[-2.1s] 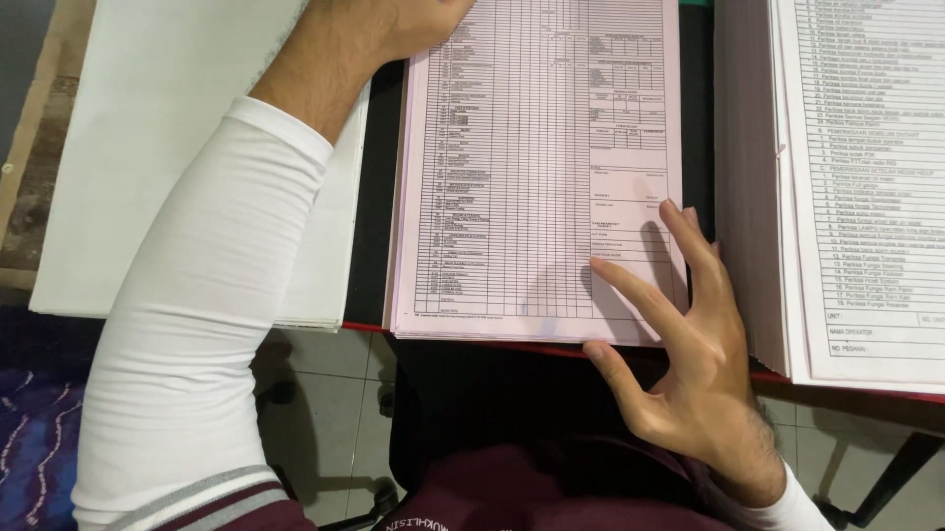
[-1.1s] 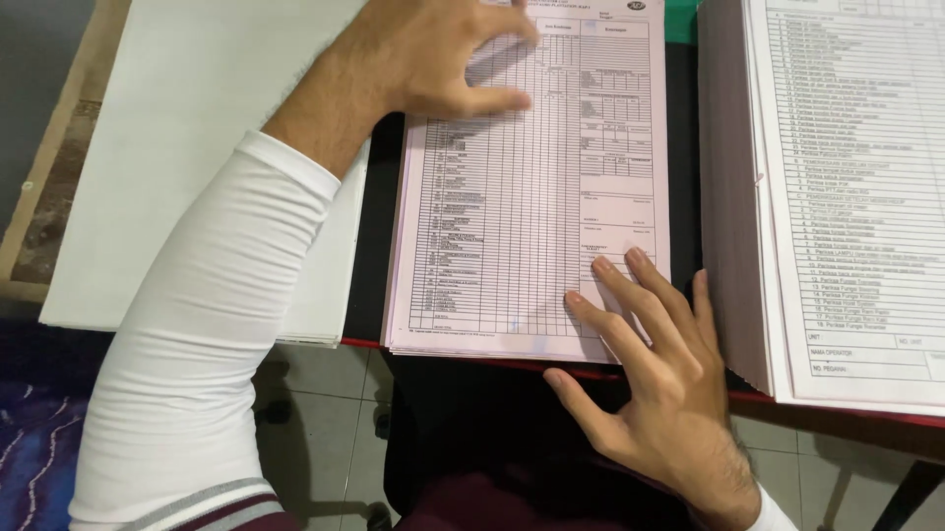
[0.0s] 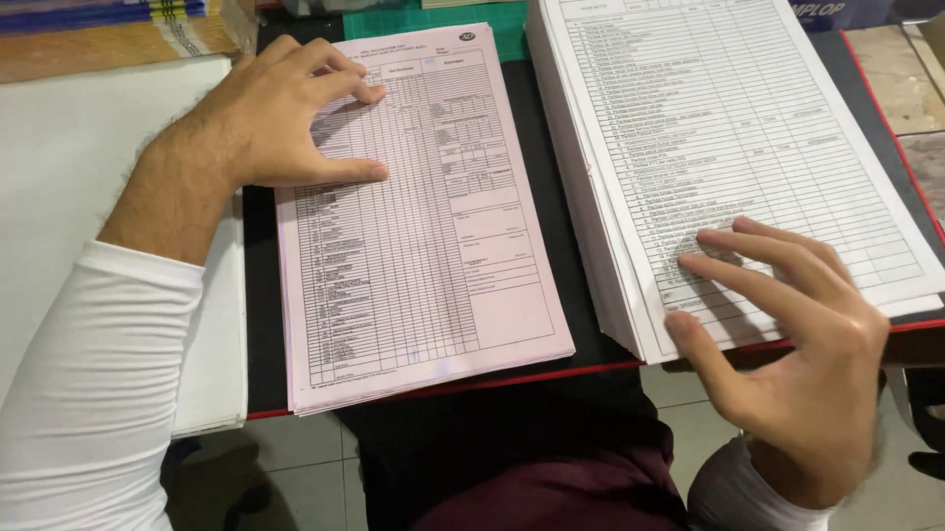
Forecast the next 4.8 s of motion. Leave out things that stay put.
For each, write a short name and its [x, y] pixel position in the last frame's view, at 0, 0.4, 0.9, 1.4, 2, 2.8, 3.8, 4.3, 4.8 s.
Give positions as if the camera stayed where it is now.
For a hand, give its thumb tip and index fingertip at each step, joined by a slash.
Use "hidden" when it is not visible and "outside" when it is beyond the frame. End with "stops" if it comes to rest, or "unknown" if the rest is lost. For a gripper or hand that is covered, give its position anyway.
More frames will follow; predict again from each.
white checklist sheet: [723, 125] [721, 128] [727, 122] [733, 122] [718, 133] [723, 144] [439, 214] [87, 322] outside
left hand: [378, 177]/[377, 98] [378, 177]/[377, 97] [378, 176]/[377, 96] [375, 175]/[378, 97] [372, 169]/[375, 97] [370, 163]/[372, 101] [215, 473]/[263, 431] outside outside
right hand: [675, 304]/[689, 263] [674, 295]/[687, 260] [669, 321]/[695, 264] [693, 284]/[717, 253] [721, 315]/[732, 315] [781, 313]/[747, 306] [616, 379]/[574, 355] [128, 464]/[98, 478] [4, 472]/outside

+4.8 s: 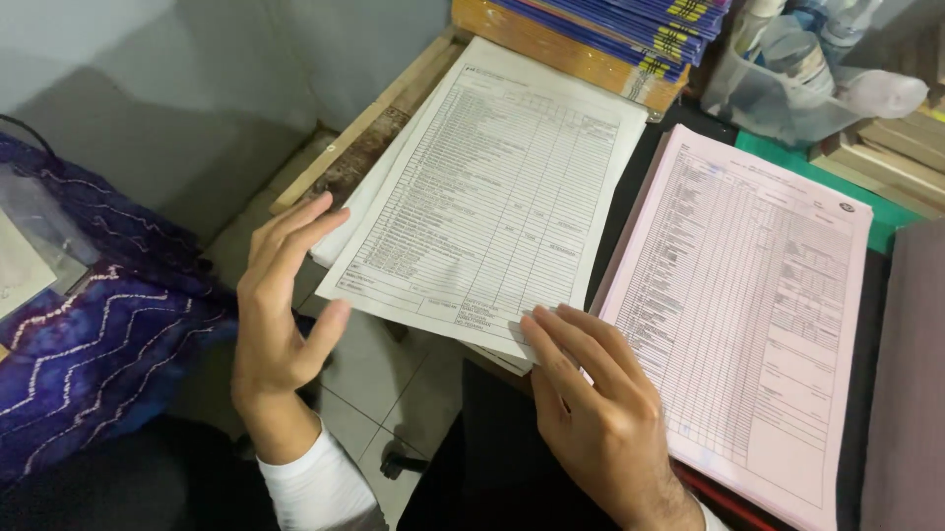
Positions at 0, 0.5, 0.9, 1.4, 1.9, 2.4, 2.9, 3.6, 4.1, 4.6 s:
white checklist sheet: [487, 199] [478, 191] [479, 190] [478, 191] [513, 197] [536, 192] stops
pink sheet with eight boxes: outside outside outside outside outside outside outside [937, 366] [756, 313] [742, 298]
left hand: [344, 302]/[344, 220] [362, 273]/[355, 225] [344, 258]/[353, 217] [455, 343]/[454, 278] [495, 365]/[478, 281] [646, 306]/[608, 257] [801, 177]/[760, 185] [758, 157]/[722, 169] [747, 219]/[752, 158] [722, 219]/[753, 170]
right hand: [536, 345]/[523, 324] [481, 358]/[496, 303] [484, 354]/[499, 312] [480, 346]/[503, 313] [539, 438]/[572, 356] outside outside outside [771, 457]/[778, 419] [769, 494]/[841, 435]

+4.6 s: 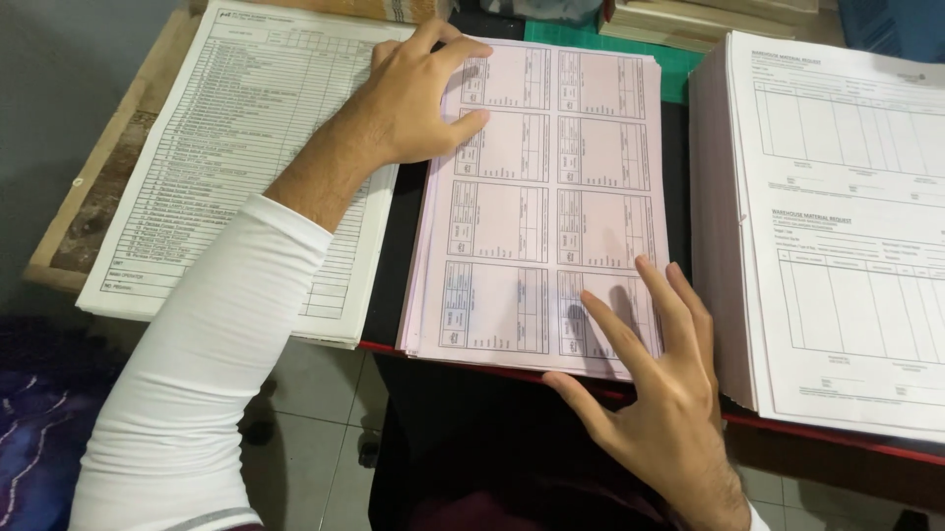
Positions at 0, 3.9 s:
pink sheet with eight boxes: [549, 189] [566, 177]
left hand: [475, 119]/[487, 56] [533, 51]/outside

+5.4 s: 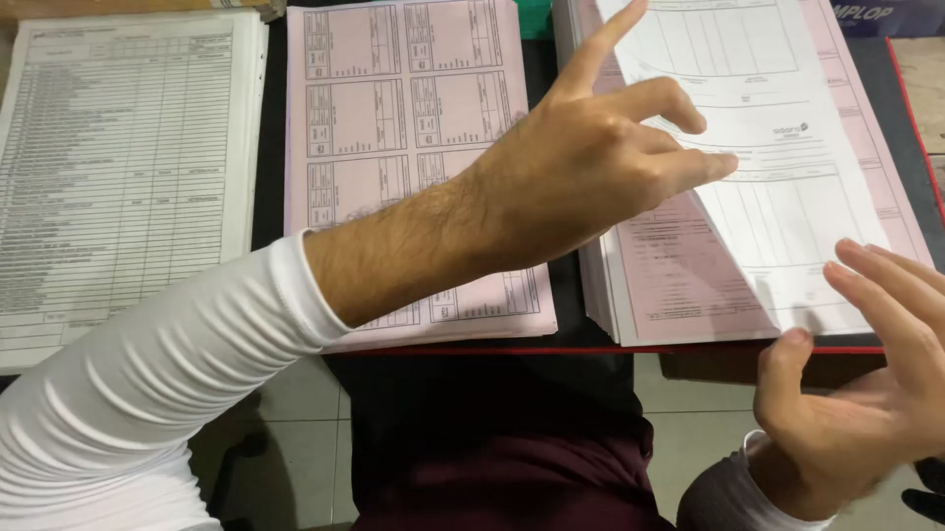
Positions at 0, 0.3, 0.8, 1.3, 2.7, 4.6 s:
white material request form: [753, 148] [630, 176] [207, 255] outside outside [51, 142]
left hand: [681, 162]/[727, 158] [567, 164]/[583, 201] [32, 449]/[99, 413] outside outside [330, 25]/outside
right hand: [810, 324]/[837, 272] [692, 411]/[765, 332] [489, 371]/[447, 391] [105, 401]/[44, 421] [114, 402]/[86, 349] [370, 326]/[374, 298]

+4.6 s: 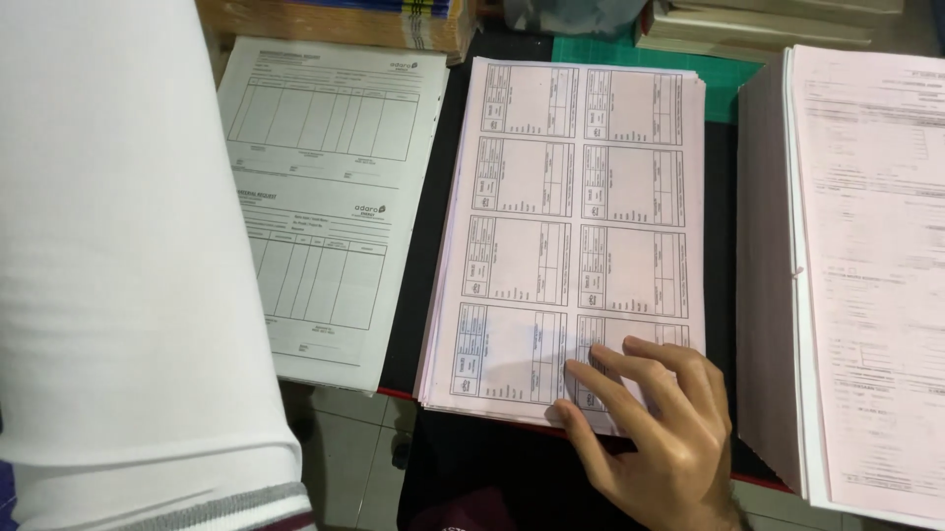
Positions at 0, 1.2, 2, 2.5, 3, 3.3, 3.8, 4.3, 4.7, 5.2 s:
pink form with faded print: [893, 273] outside [735, 279] [610, 246] [619, 222] [616, 222] [616, 200] [612, 199] [615, 198] [621, 223]
left hand: [617, 102]/outside [858, 406]/[850, 398] [687, 382]/[657, 379] [525, 456]/[512, 340] [514, 398]/[502, 329] [501, 389]/[490, 323] [500, 379]/[493, 339] [500, 380]/[498, 345] [516, 386]/[500, 347] [531, 366]/[512, 281]
right hand: [558, 392]/[572, 366] outside [907, 472]/[860, 451] [704, 409]/[681, 385] [638, 423]/[662, 367] [637, 429]/[663, 352] [670, 397]/[670, 350] [676, 388]/[666, 348] [673, 385]/[670, 347] [653, 383]/[667, 353]

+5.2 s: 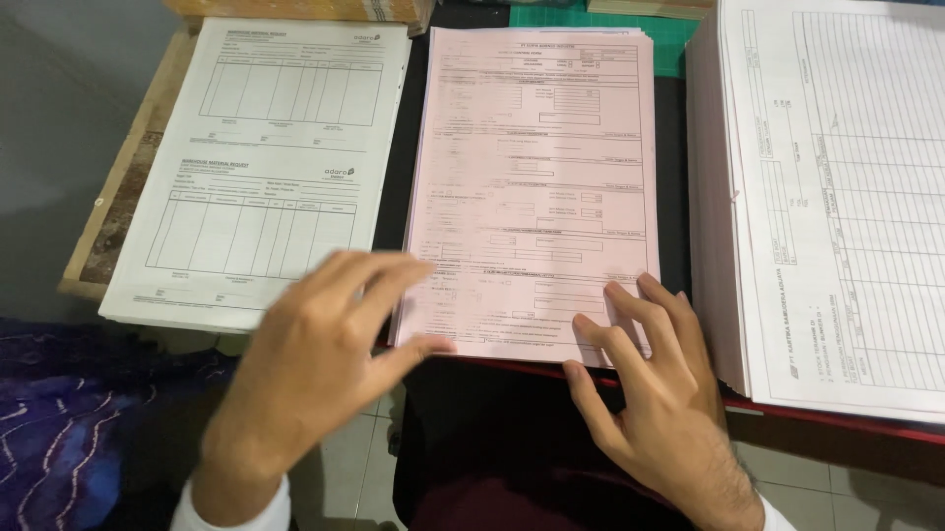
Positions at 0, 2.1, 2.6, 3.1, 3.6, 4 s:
white sheet with ruled table: [864, 189] [864, 189] [864, 189] outside outside outside
right hand: [570, 360]/[582, 331] [727, 459]/[748, 430] [757, 444]/[794, 393] [781, 440]/[790, 412] [912, 449]/[936, 452] [917, 436]/[901, 415]

